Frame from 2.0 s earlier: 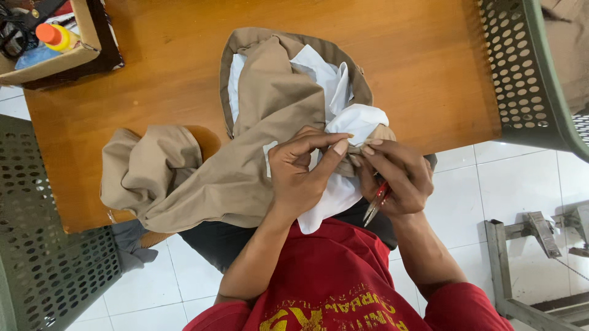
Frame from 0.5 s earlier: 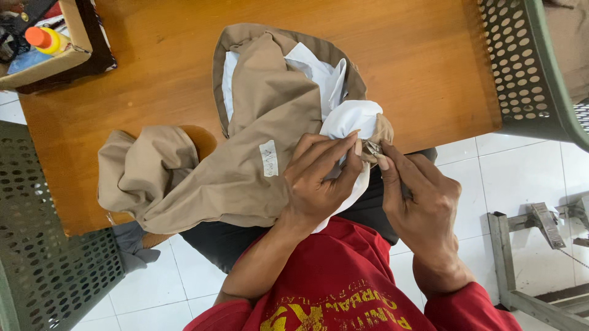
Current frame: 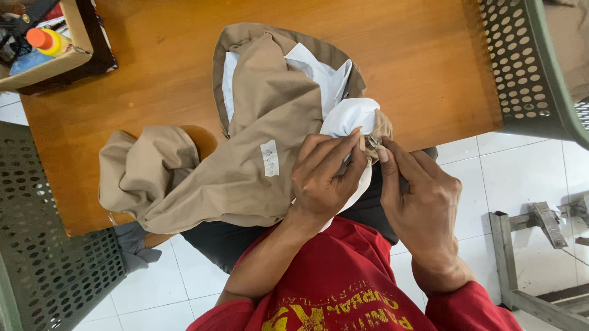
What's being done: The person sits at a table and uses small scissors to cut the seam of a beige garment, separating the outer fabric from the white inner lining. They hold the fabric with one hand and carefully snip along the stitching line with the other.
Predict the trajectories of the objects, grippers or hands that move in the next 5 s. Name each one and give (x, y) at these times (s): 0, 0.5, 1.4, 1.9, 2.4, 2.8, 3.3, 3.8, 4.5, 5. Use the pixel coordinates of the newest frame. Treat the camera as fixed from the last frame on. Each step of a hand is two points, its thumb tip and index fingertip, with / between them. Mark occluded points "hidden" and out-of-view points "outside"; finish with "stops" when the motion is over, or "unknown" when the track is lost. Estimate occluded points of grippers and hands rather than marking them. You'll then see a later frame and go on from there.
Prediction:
beige trousers with white pocket lining: (257, 149) (257, 148) (258, 149) (257, 149) (257, 149) (258, 150) (256, 153) (247, 156) (249, 159) (254, 152)
small red thread snips: (375, 143) (373, 143) (374, 146) (373, 145) (373, 146) (416, 163) (422, 161) (417, 137) (444, 151) hidden
left hand: (360, 138)/(362, 131) (357, 138)/(360, 130) (356, 139)/(361, 130) (356, 136)/(356, 129) (355, 137)/(356, 129) (355, 140)/(356, 132) (344, 136)/(343, 128) (314, 137)/(315, 130) (326, 144)/(312, 130) (310, 173)/(320, 159)
right hand: (387, 149)/(383, 141) (382, 147)/(378, 140) (382, 148)/(380, 142) (377, 146)/(379, 137) (378, 145)/(378, 137) (384, 151)/(401, 122) (380, 151)/(377, 154) (383, 128)/(384, 125) (420, 130)/(422, 127) (393, 164)/(409, 97)

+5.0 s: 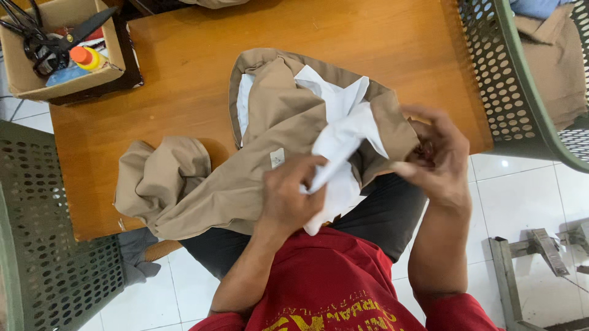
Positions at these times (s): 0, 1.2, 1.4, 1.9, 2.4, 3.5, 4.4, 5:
beige trousers with white pocket lining: (267, 156) (271, 157) (272, 157) (259, 164) (287, 173) (291, 180) (296, 178) (290, 182)
small red thread snips: hidden hidden (483, 101) (445, 109) (444, 132) (376, 198) (379, 183) (369, 164)
left hand: (316, 178)/(326, 164) (347, 139)/(339, 131) (347, 145)/(340, 138) (323, 174)/(315, 170) (310, 178)/(300, 113) (321, 138)/(299, 161) (319, 130)/(298, 152) (315, 140)/(295, 162)
right hand: (392, 168)/(405, 111) (437, 118)/(433, 92) (440, 90)/(444, 88) (398, 109)/(410, 111) (384, 135)/(392, 141) (336, 167)/(343, 149) (357, 144)/(359, 141) (362, 171)/(362, 148)

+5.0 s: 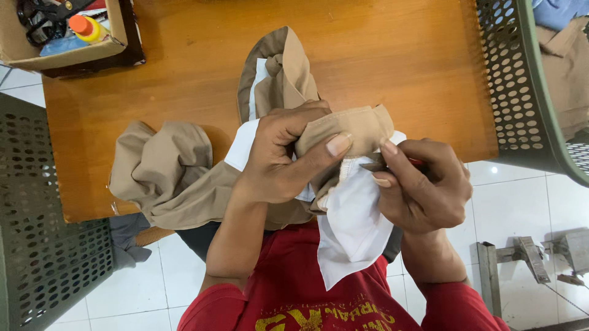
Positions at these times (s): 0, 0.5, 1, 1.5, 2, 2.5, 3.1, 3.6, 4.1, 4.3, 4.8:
small red thread snips: (391, 165) (385, 165) (387, 166) (380, 167) (377, 162) (375, 160) (376, 156) (378, 154) (383, 160) (379, 157) (392, 153)
left hand: (345, 137)/(319, 159) (347, 142)/(314, 160) (346, 140)/(315, 158) (348, 139)/(316, 159) (351, 138)/(326, 162) (348, 137)/(325, 159) (345, 132)/(311, 157) (347, 131)/(315, 158) (344, 126)/(306, 152) stops
right hand: (383, 172)/(384, 148) (381, 174)/(379, 153) (394, 175)/(389, 154) (382, 176)/(381, 154) (372, 171)/(376, 151) (371, 166)/(375, 150) (373, 163)/(375, 145) (376, 164)/(378, 143) (385, 167)/(383, 147) (381, 161)/(376, 143) (397, 161)/(394, 136)

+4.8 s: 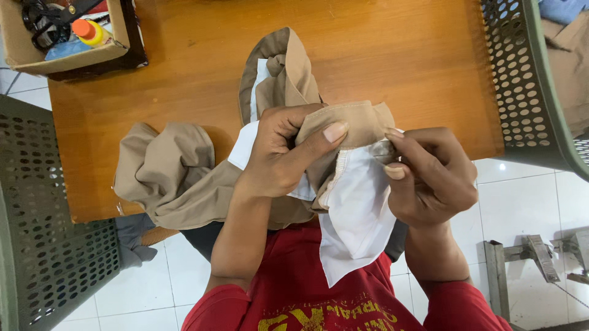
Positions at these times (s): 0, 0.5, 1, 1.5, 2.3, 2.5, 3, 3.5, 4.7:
beige trousers with white pocket lining: (316, 173) (317, 176) (315, 178) (312, 179) (311, 165) (312, 166) (310, 164) (312, 160) (302, 169)
small red thread snips: (390, 154) (386, 190) (448, 156) (422, 152) (395, 161) (376, 181) (401, 157) (411, 122) (420, 163)
left hand: (341, 125)/(306, 153) (348, 134)/(341, 153) (344, 136)/(312, 156) (347, 140)/(320, 161) (341, 97)/(304, 128) (353, 87)/(309, 116) (328, 108)/(329, 30) (336, 113)/(331, 53) (320, 107)/(317, 118)
right hand: (395, 162)/(393, 136) (349, 166)/(363, 149) (405, 132)/(400, 142) (374, 138)/(371, 121) (344, 158)/(375, 104) (326, 160)/(369, 151) (364, 138)/(364, 147) (377, 126)/(375, 139) (374, 143)/(384, 137)

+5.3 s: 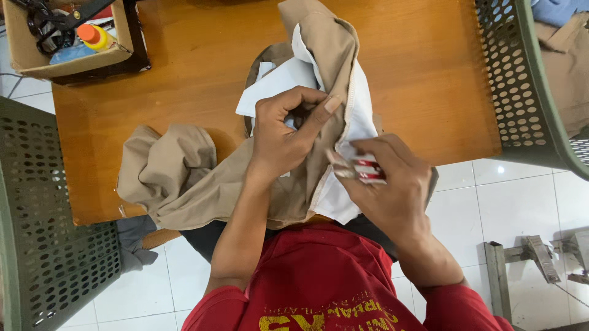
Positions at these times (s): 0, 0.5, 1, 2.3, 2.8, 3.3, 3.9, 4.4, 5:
beige trousers with white pocket lining: (299, 173) (301, 174) (311, 173) (295, 145) (295, 148) (295, 152) (295, 149) (296, 161) (295, 164)
small red thread snips: (364, 170) (385, 157) (414, 142) (430, 123) (469, 136) (453, 109) (478, 104) (504, 97) (479, 134)
left hand: (335, 98)/(335, 107) (337, 95)/(336, 106) (332, 106)/(316, 95) (334, 199)/(331, 186) (305, 181)/(307, 179) (302, 206)/(306, 210) (304, 183)/(294, 175) (268, 106)/(254, 99) (193, 192)/(180, 186)
right hand: (331, 154)/(350, 146) (352, 140)/(350, 138) (366, 133)/(368, 131) (408, 116)/(411, 130) (439, 114)/(464, 103) (436, 106)/(457, 95) (437, 115)/(437, 63) (457, 101)/(462, 50) (441, 115)/(444, 122)

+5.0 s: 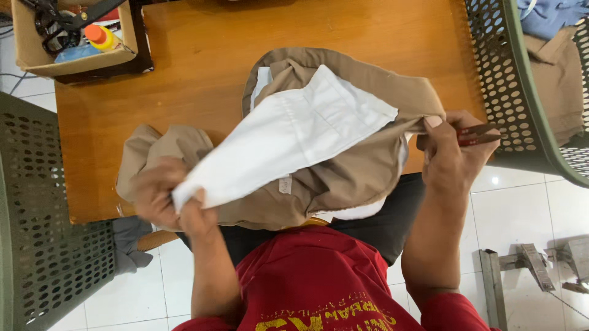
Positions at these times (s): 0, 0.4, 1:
beige trousers with white pocket lining: (294, 161) (290, 168) (304, 178)
small red thread snips: (472, 136) (444, 152) (410, 160)
left hand: (195, 184)/(182, 179) (287, 131)/(270, 72) (344, 120)/(339, 85)
right hand: (436, 117)/(439, 124) (392, 149)/(399, 165) (367, 151)/(370, 157)

